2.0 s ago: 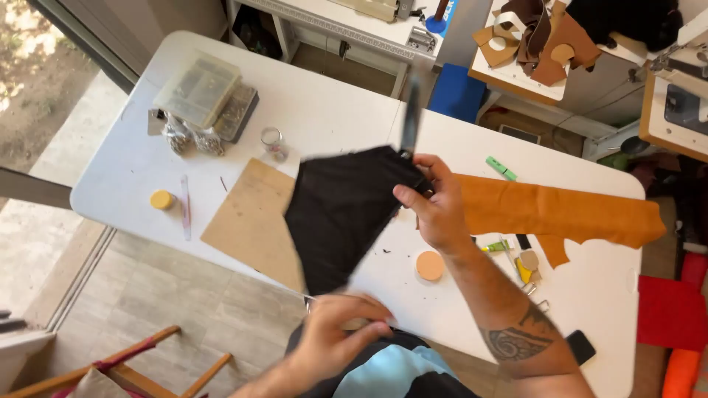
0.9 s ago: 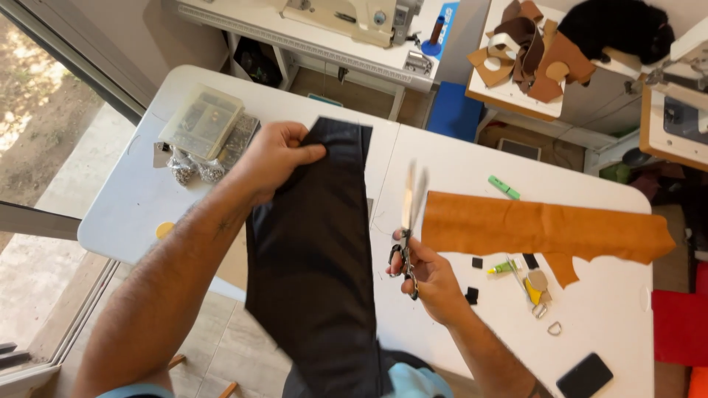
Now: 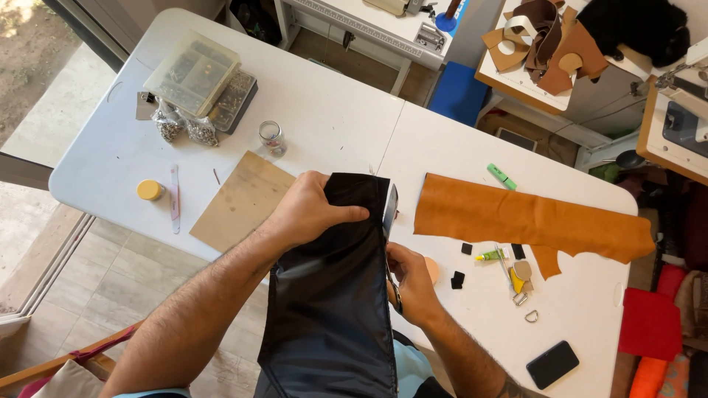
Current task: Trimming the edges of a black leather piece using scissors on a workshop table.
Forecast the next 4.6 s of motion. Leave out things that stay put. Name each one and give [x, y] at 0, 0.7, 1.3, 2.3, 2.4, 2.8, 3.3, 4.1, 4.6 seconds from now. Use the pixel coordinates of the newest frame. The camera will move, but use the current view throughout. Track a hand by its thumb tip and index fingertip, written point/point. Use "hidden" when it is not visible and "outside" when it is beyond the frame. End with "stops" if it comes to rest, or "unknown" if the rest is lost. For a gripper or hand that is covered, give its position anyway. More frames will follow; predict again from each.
black leather piece: [332, 296] [327, 302] [326, 316] [335, 328] [332, 325] [308, 303] [257, 304] stops
metal scissors: [387, 245] [386, 243] [386, 254] [409, 225] [410, 226] [429, 205] [414, 286] [401, 276] [405, 283]
left hand: [361, 216]/[346, 211] [360, 217]/[347, 212] [358, 228]/[346, 221] [381, 242]/[367, 228] [380, 239]/[366, 226] [369, 240]/[369, 223] [331, 227]/[325, 223] [340, 233]/[332, 222] [342, 236]/[335, 224]
right hand: [361, 270]/[365, 261] [363, 265]/[372, 259] [363, 284]/[377, 282] [377, 254]/[397, 257] [383, 248]/[399, 250] [402, 232]/[410, 218] [410, 318]/[415, 307] stops

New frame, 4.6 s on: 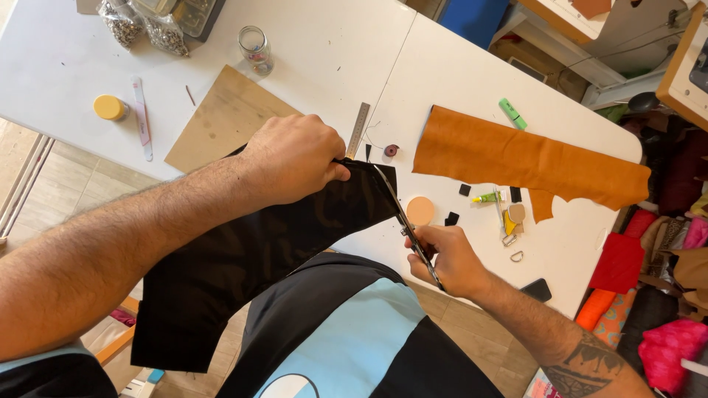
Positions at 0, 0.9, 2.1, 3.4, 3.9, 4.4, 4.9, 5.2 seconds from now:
black leather piece: [246, 249] [262, 255] [278, 87] [240, 36] [248, 61] [248, 79] [255, 92] [254, 100]
metal scissors: [406, 224] [407, 211] [401, 145] [391, 187] [401, 186] [397, 195] [397, 200] [401, 202]
left hand: [345, 173]/[335, 158] [365, 186]/[355, 176] [319, 153]/[324, 129] [347, 139]/[325, 107] [368, 156]/[351, 125] [364, 163]/[351, 137] [367, 172]/[357, 151] [364, 176]/[352, 150]
right hand: [410, 257]/[410, 247] [403, 240]/[409, 237] [362, 179]/[373, 160] [375, 215]/[379, 208] [382, 205]/[387, 200] [381, 214]/[384, 210] [383, 216]/[387, 218] [385, 214]/[391, 216]

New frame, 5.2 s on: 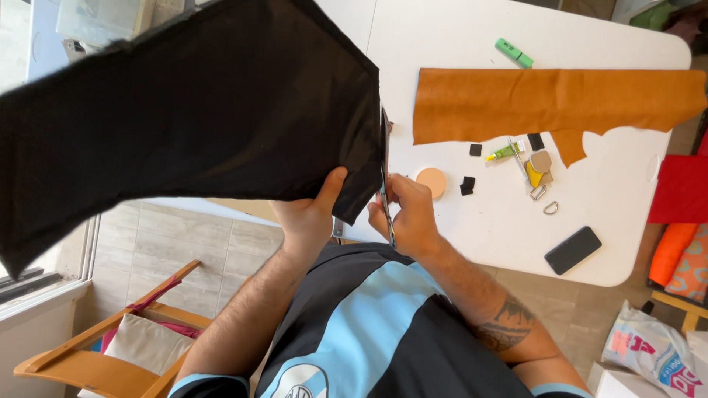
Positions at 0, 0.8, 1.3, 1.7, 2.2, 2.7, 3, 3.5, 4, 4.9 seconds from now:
black leather piece: [199, 122] [208, 102] [255, 130] [297, 127] [284, 122] [275, 119] [283, 121] [277, 131] [274, 124] [282, 121]
metal scissors: [384, 182] [406, 153] [419, 144] [410, 134] [427, 129] [390, 176] [395, 174] [388, 181] [394, 178] [399, 182]
left hand: [333, 167]/[313, 144] [338, 176]/[308, 143] [306, 178]/[289, 151] [191, 134]/[206, 89] [233, 162]/[246, 125] [210, 135]/[212, 125] [222, 145]/[219, 138] [219, 153]/[214, 148] [224, 149]/[216, 142] [234, 139]/[222, 131]
right hand: [369, 199]/[377, 199] [380, 185]/[388, 180] [396, 173]/[392, 158] [376, 167]/[376, 147] [380, 158]/[393, 137] [378, 220]/[381, 199] [374, 210]/[385, 194] [364, 215]/[380, 209] [376, 214]/[387, 202] [382, 208]/[393, 204]

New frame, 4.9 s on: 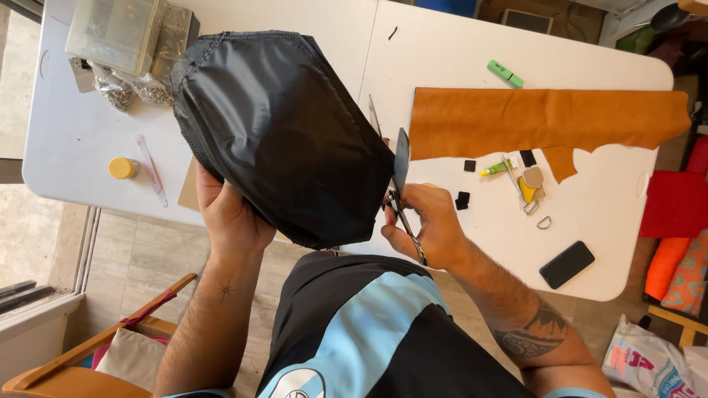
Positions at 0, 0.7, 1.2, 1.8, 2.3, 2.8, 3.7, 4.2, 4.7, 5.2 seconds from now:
black leather piece: [284, 138] [280, 135] [290, 149] [292, 150] [295, 153] [298, 151] [305, 155] [303, 156] [306, 163] [314, 167]
metal scissors: [396, 197] [395, 205] [398, 210] [398, 219] [399, 217] [403, 217] [408, 214] [411, 216] [433, 200] [411, 226]
left hand: [238, 155]/[227, 148] [247, 163]/[232, 151] [251, 172]/[242, 157] [253, 176]/[250, 157] [258, 174]/[255, 156] [262, 178]/[258, 160] [271, 186]/[269, 168] [274, 192]/[271, 174] [276, 202]/[273, 187] [278, 198]/[278, 181]
right hand: [380, 223]/[390, 218] [388, 231]/[386, 219] [391, 234]/[390, 225] [382, 254]/[393, 236] [386, 241]/[391, 225] [391, 238]/[394, 229] [397, 237]/[404, 229] [396, 236]/[402, 227] [407, 230]/[414, 217] [394, 253]/[402, 240]

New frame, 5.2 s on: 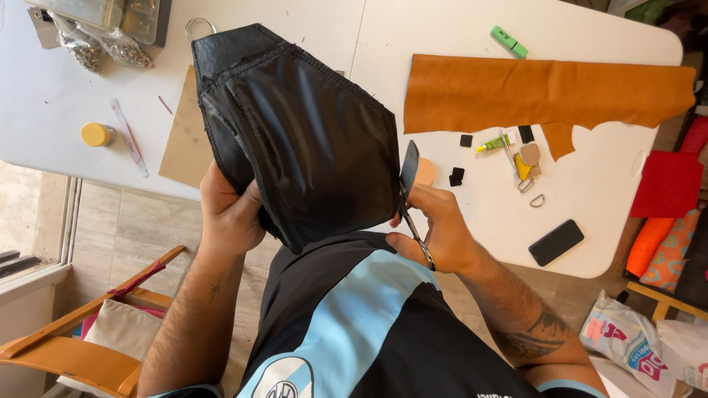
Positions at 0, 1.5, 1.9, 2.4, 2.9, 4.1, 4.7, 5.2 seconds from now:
black leather piece: [299, 138] [289, 127] [285, 128] [295, 129] [305, 129] [310, 147] [334, 159] [307, 142]
metal scissors: [403, 205] [414, 192] [414, 190] [418, 183] [423, 179] [421, 180] [428, 184] [452, 157]
left hand: [260, 172]/[260, 154] [255, 179]/[250, 165] [254, 176]/[250, 164] [269, 182]/[262, 169] [281, 187]/[275, 173] [285, 195]/[280, 185] [301, 203]/[300, 198] [264, 156]/[271, 147]
right hand: [383, 233]/[392, 219] [393, 218]/[402, 199] [398, 211]/[402, 201] [402, 208]/[410, 198] [403, 201]/[415, 196] [404, 205]/[413, 201] [405, 206]/[420, 203] [428, 177]/[440, 166]

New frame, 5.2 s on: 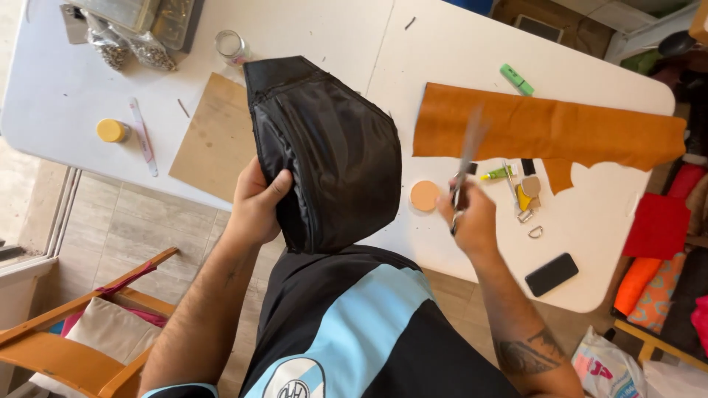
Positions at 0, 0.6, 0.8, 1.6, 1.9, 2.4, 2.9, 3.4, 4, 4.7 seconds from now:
black leather piece: [330, 157] [307, 155] [314, 153] [299, 144] [266, 151] [264, 139] [275, 142] [254, 120] [306, 88] [217, 54]
metal scissors: [461, 182] [423, 202] [413, 184] [435, 164] [434, 205] [421, 212] [404, 206] [388, 214] [410, 174] [394, 196]
left hand: [287, 166]/[294, 158] [252, 138]/[259, 126] [259, 134]/[268, 120] [269, 143]/[287, 118] [273, 127]/[321, 148] [287, 124]/[330, 137] [288, 122]/[337, 136] [281, 98]/[335, 99] [231, 156]/[302, 120] [285, 143]/[253, 105]
right hand: [438, 200]/[449, 190] [403, 223]/[406, 209] [386, 214]/[392, 189] [402, 185]/[416, 164] [415, 221]/[427, 205] [403, 228]/[414, 209] [385, 227]/[397, 206] [372, 244]/[375, 213] [373, 207]/[388, 178] [380, 226]/[379, 200]

